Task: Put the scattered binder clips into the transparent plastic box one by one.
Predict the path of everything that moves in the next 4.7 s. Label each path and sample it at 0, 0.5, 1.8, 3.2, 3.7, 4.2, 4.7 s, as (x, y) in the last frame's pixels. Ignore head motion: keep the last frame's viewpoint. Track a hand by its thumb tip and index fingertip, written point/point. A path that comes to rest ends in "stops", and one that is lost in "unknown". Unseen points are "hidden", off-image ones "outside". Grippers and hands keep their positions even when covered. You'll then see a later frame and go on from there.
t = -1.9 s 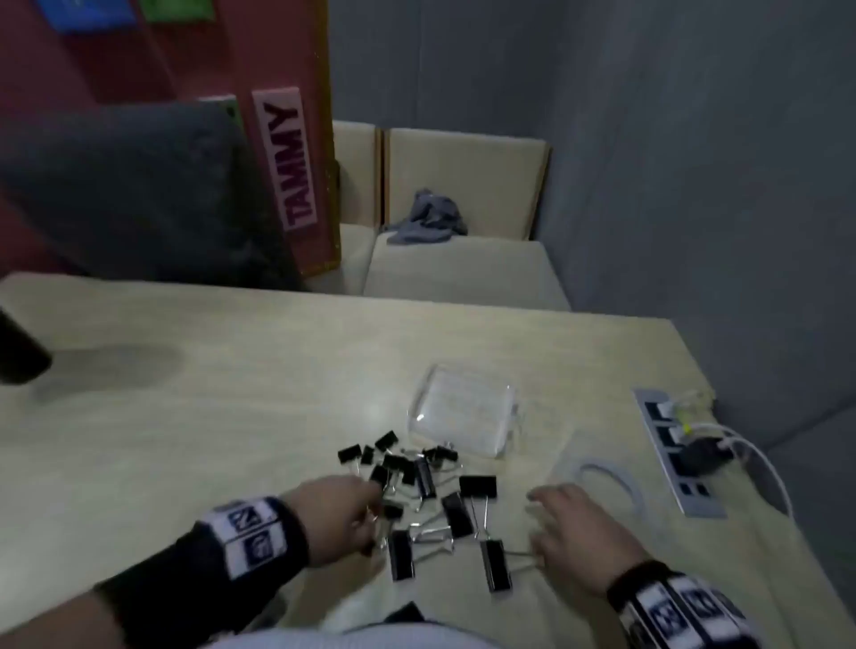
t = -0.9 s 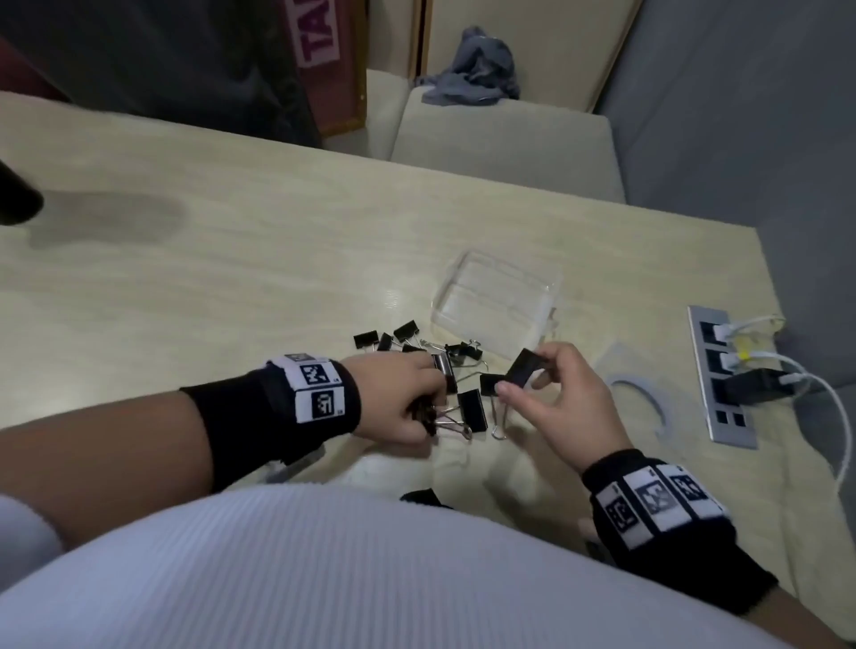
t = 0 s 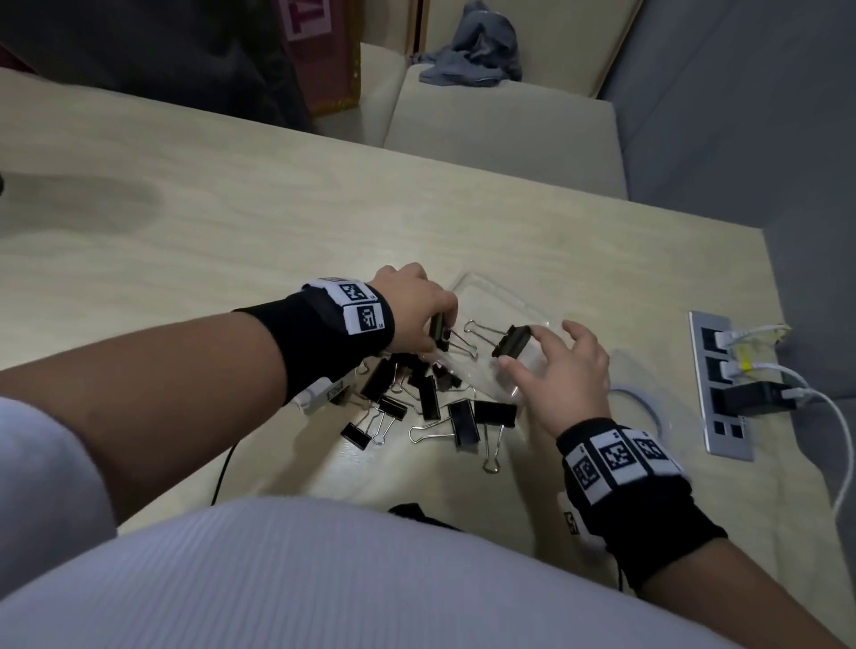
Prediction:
large black binder clip: (440, 331) (450, 321) hidden (424, 343) stops
large black binder clip: (512, 343) (499, 371) stops
large black binder clip: (495, 413) (488, 419) (545, 379) (492, 344) stops
large black binder clip: (463, 423) (463, 423) (445, 313) (444, 335) stops
large black binder clip: (428, 397) (428, 397) (428, 397) (428, 397) (439, 475) (440, 489) (442, 375)
medium black binder clip: hidden hidden hidden hidden (472, 432) (489, 425) (491, 425)
left hand: (438, 344)/(448, 323) (442, 347)/(444, 335) (453, 311)/(443, 299) (384, 420)/(426, 393) (398, 467)/(457, 465) (426, 459)/(444, 452) (443, 379)/(445, 355)
right hand: (504, 355)/(533, 327) (498, 430)/(489, 409) (522, 388)/(549, 372) (462, 438)/(463, 418) (473, 440)/(459, 417) (485, 437)/(486, 403) (486, 435)/(486, 410)

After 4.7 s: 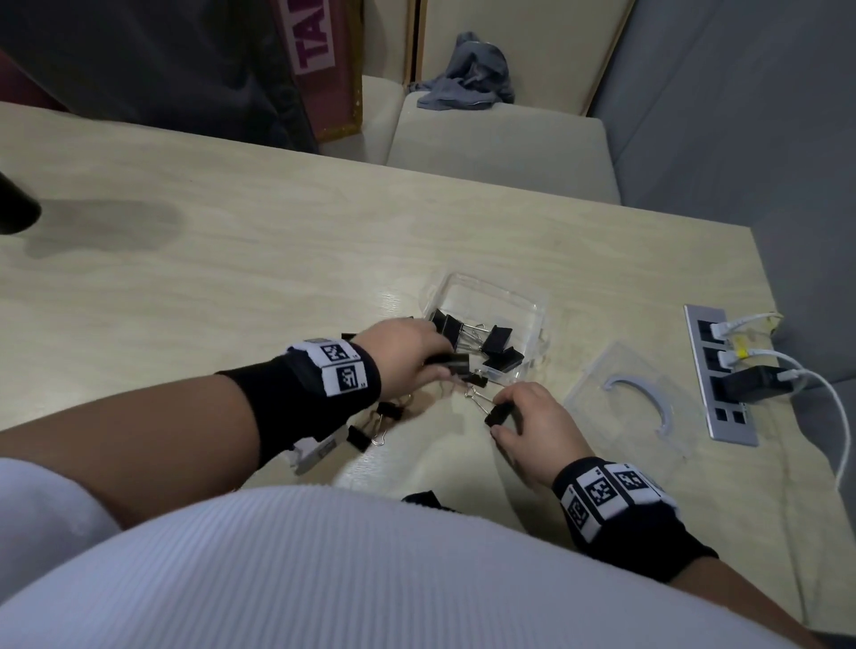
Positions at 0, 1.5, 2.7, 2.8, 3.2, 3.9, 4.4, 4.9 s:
large black binder clip: (451, 363) (446, 330) (450, 333) (450, 333) (452, 329) (449, 341) stops
medium black binder clip: (499, 413) hidden (496, 415) (496, 415) (496, 415) (496, 415) (494, 387) (492, 360)
medium black binder clip: hidden (378, 367) (470, 339) (500, 327) (501, 342) (498, 348) (505, 343) (505, 343)
left hand: (452, 371)/(453, 350) (385, 392)/(359, 374) (456, 340)/(478, 313) (446, 348)/(466, 314) (430, 374)/(448, 343) (403, 339)/(417, 313) (358, 380)/(375, 346) (385, 347)/(387, 334)
right hand: (495, 427)/(494, 402) (451, 391)/(456, 348) (481, 339)/(473, 327) (505, 330)/(500, 313) (501, 341)/(519, 337) (490, 355)/(498, 353) (496, 425)/(488, 410) (477, 333)/(496, 344)

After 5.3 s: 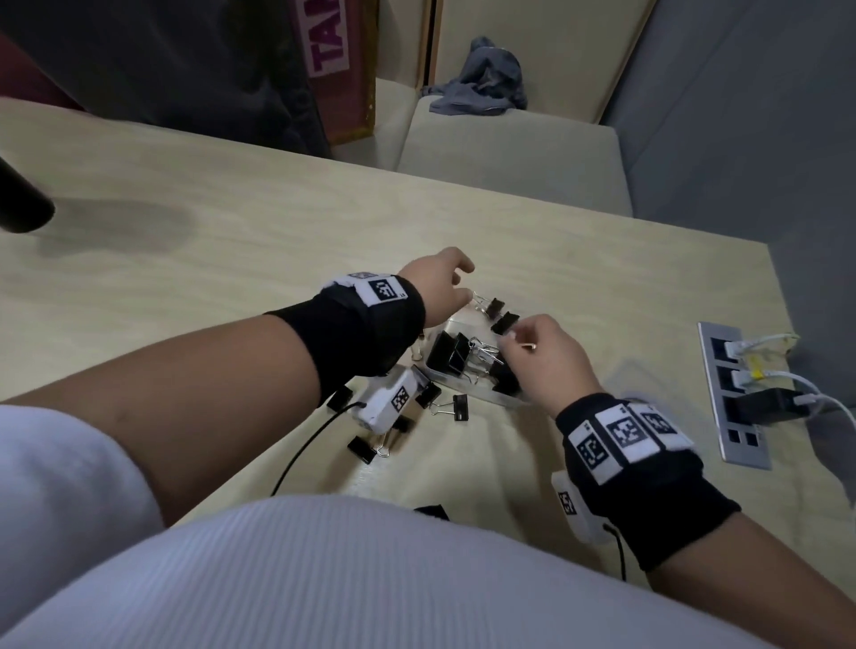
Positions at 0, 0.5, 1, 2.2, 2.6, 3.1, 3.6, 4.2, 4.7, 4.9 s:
small black binder clip: (460, 407) (463, 418) (465, 429) hidden hidden hidden hidden hidden hidden hidden
small black binder clip: (413, 333) (413, 333) (413, 333) (413, 333) (413, 333) (413, 333) (416, 334) (393, 360) (411, 320) (458, 292)
small black binder clip: (428, 395) (428, 395) (428, 395) (425, 392) (467, 409) (517, 321) hidden hidden hidden hidden
small black binder clip: (340, 397) (366, 389) (392, 381) (458, 305) (458, 305) (458, 305) (458, 305) (458, 305) (458, 305) hidden
small black binder clip: (400, 423) (400, 423) (400, 423) (400, 423) (400, 423) (400, 423) (400, 423) (447, 446) (516, 358) hidden
left hand: (470, 289)/(470, 267) (360, 425)/(365, 384) (382, 395)/(372, 393) (371, 375)/(370, 359) (384, 331)/(365, 334) (449, 285)/(452, 266) (394, 342)/(421, 322) (383, 364)/(386, 350) (412, 326)/(405, 307) (459, 291)/(455, 258)
right hand: (502, 332)/(512, 325) (454, 433)/(433, 404) (476, 430)/(463, 427) (447, 434)/(420, 399) (483, 438)/(463, 424) (511, 327)/(511, 299) (452, 406)/(436, 392) (458, 440)/(445, 430) (507, 358)/(509, 351) (538, 316)/(544, 301)

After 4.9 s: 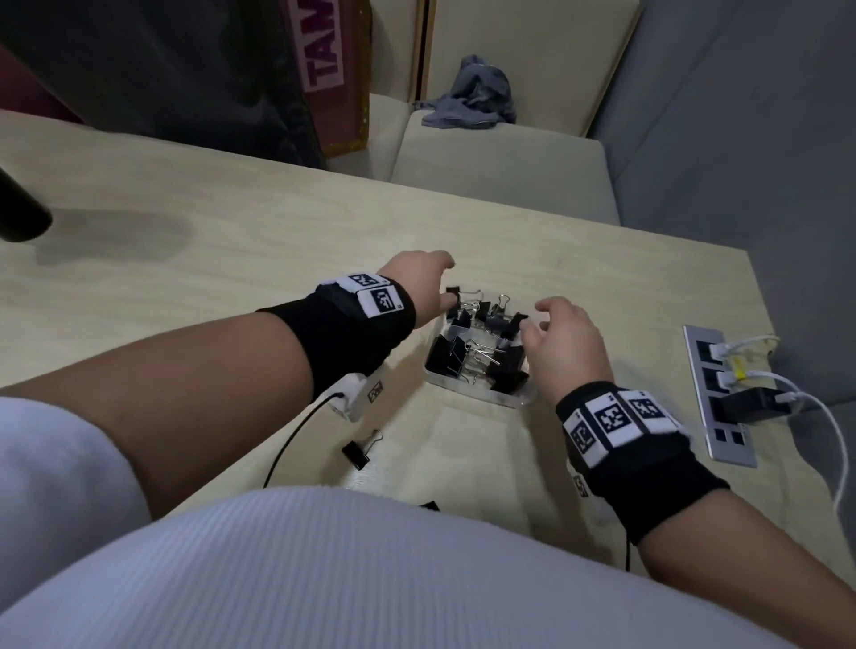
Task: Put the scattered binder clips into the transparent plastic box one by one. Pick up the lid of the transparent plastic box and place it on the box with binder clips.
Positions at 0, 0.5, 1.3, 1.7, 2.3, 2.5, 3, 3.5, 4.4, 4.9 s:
transparent plastic box: (483, 349) (483, 349) (483, 349) (478, 356) (468, 368) stops
transparent lid with handle: (639, 408) (639, 408) (639, 408) (639, 408) (629, 419) (629, 424) (594, 410) (596, 407) (487, 367) (470, 358)
large black binder clip: (508, 381) hidden hidden hidden (487, 405) (485, 405) hidden hidden hidden hidden
small black binder clip: (356, 455) (398, 394) (460, 305) (457, 306) (440, 323) (437, 324) (437, 324) (437, 324) hidden hidden
left hand: (453, 296)/(449, 265) (363, 475)/(370, 441) (461, 313)/(456, 289) (437, 338)/(447, 323) (456, 423)/(475, 369) (448, 432)/(469, 373) (459, 442)/(495, 393) (433, 440)/(475, 385) (444, 335)/(438, 290) (421, 329)/(411, 300)
right hand: (529, 319)/(535, 305) (494, 395)/(504, 370) (496, 407)/(501, 366) (485, 418)/(488, 377) (560, 406)/(623, 389) (549, 435)/(616, 408) (533, 443)/(586, 402) (540, 426)/(583, 407) (471, 404)/(481, 368) (527, 372)/(536, 367)

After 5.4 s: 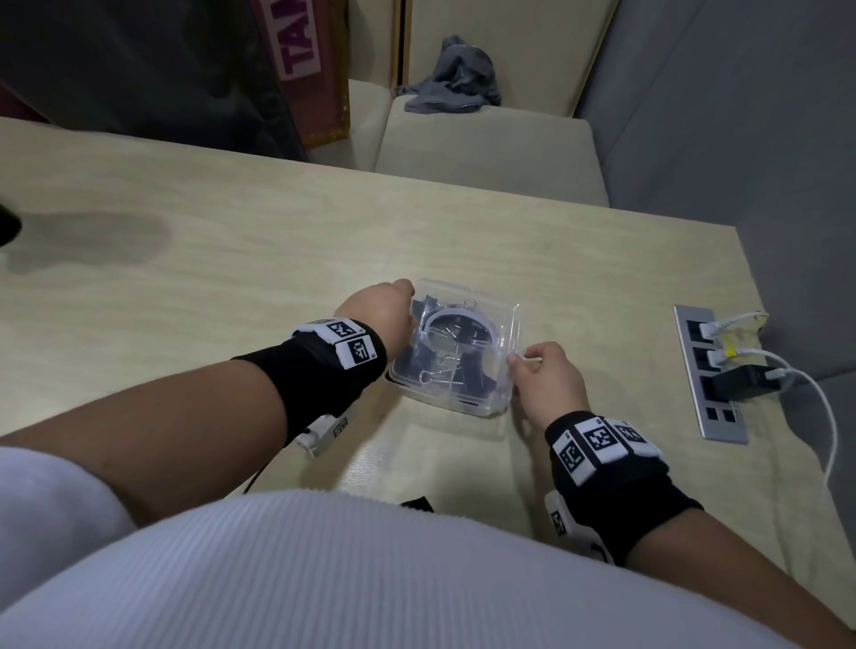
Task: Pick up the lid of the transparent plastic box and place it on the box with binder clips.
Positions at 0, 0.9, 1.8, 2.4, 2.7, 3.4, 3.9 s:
transparent plastic box: (455, 355) (446, 357) (442, 364) stops
transparent lid with handle: (457, 343) (449, 346) (443, 355) (442, 354) (436, 355) (441, 356) (444, 355)
left hand: (405, 312)/(403, 293) (389, 329)/(392, 311) (393, 345)/(383, 335) (374, 339)/(378, 344) (363, 344)/(378, 342) (393, 346)/(382, 349) (386, 349)/(381, 364)
right hand: (516, 353)/(527, 353) (506, 356)/(514, 359) (498, 362)/(510, 361) (498, 362)/(514, 338) (493, 364)/(501, 336) (504, 365)/(514, 338) (513, 366)/(506, 344)

